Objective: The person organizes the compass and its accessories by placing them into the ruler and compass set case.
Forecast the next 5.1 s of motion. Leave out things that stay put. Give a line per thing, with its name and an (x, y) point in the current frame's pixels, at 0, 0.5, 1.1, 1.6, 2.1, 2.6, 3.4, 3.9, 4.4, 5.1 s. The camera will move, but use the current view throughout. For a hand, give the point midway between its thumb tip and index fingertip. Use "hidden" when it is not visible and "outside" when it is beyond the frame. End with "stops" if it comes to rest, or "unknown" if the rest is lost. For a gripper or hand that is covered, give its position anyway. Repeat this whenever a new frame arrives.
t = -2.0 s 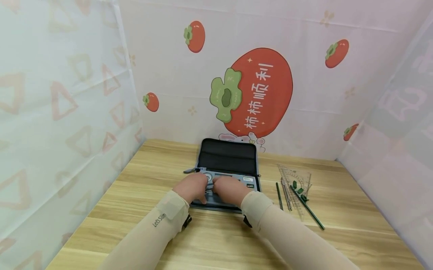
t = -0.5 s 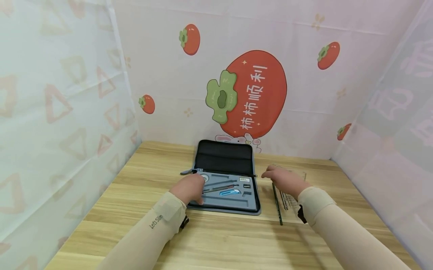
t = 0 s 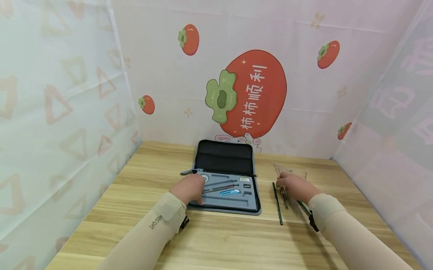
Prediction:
silver metal compass: (284, 197) (274, 197) (253, 182) (232, 182) (219, 184) (214, 185) (212, 187) (211, 186) (219, 184) (219, 184)
right hand: (278, 189) (271, 195) (261, 187) (241, 183) (223, 184) (215, 185) (215, 186) (215, 191) (233, 187) (297, 202)

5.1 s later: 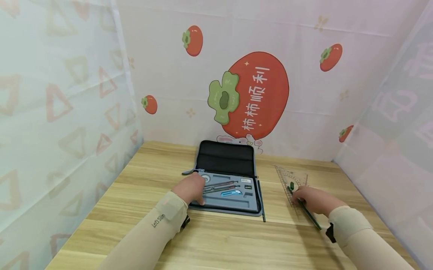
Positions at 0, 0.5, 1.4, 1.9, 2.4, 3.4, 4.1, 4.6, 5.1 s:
green pencil: (305, 208) (298, 212) (267, 195) (253, 189) (234, 193) (219, 202) (219, 203) (224, 205) (224, 205)
right hand: (298, 203) (293, 208) (269, 197) (253, 193) (238, 197) (221, 207) (221, 207) (243, 193) (263, 205)

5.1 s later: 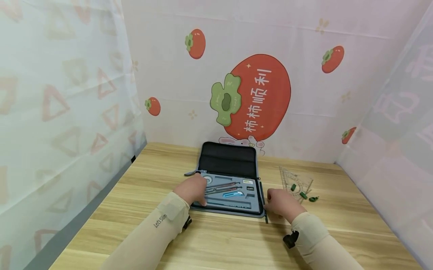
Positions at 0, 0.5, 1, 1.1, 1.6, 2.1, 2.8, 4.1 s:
green pencil: (264, 202) (271, 199) (263, 190) (259, 192) (251, 197) (240, 201) (221, 201) (223, 201)
right hand: (264, 206) (274, 206) (267, 197) (265, 197) (260, 196) (250, 202) (226, 205) (228, 199)

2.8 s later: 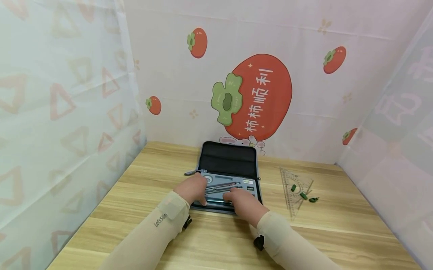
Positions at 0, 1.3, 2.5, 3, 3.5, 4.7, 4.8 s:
small green lead container: (294, 188) (294, 188) hidden (285, 182) (282, 178) (236, 178) (232, 178)
right hand: (226, 205) (229, 199) (290, 189) (286, 185) (277, 182) (230, 182) (228, 182)

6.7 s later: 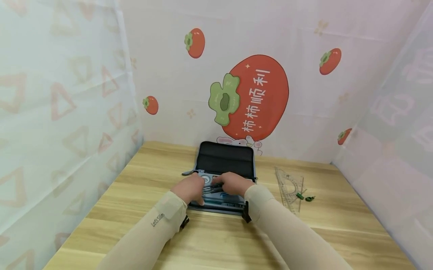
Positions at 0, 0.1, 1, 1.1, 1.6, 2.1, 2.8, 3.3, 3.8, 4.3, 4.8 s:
small green lead container: (300, 197) (300, 197) (293, 193) (292, 194) (279, 190) (245, 178) (228, 177) stops
right hand: (215, 186) (216, 185) (292, 197) (291, 197) (275, 192) (239, 180) (225, 181) (221, 181) (221, 184) (224, 183) (293, 188)

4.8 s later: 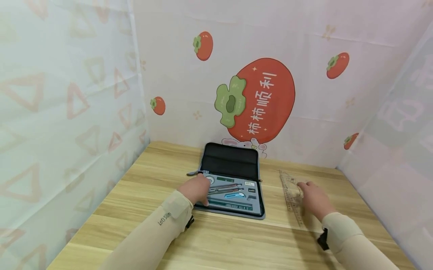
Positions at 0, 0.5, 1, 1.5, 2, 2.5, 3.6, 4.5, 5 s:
green compass pen adapter: (314, 203) (313, 203) (309, 201) (281, 190) (265, 189) (251, 196) (250, 199) hidden hidden
left hand: (203, 201) (203, 201) (203, 201) (204, 200) (203, 200) (203, 200) (204, 199) (197, 156) (200, 167)
right hand: (298, 191) (310, 205) (307, 206) (278, 188) (263, 188) (247, 195) (249, 210) stops

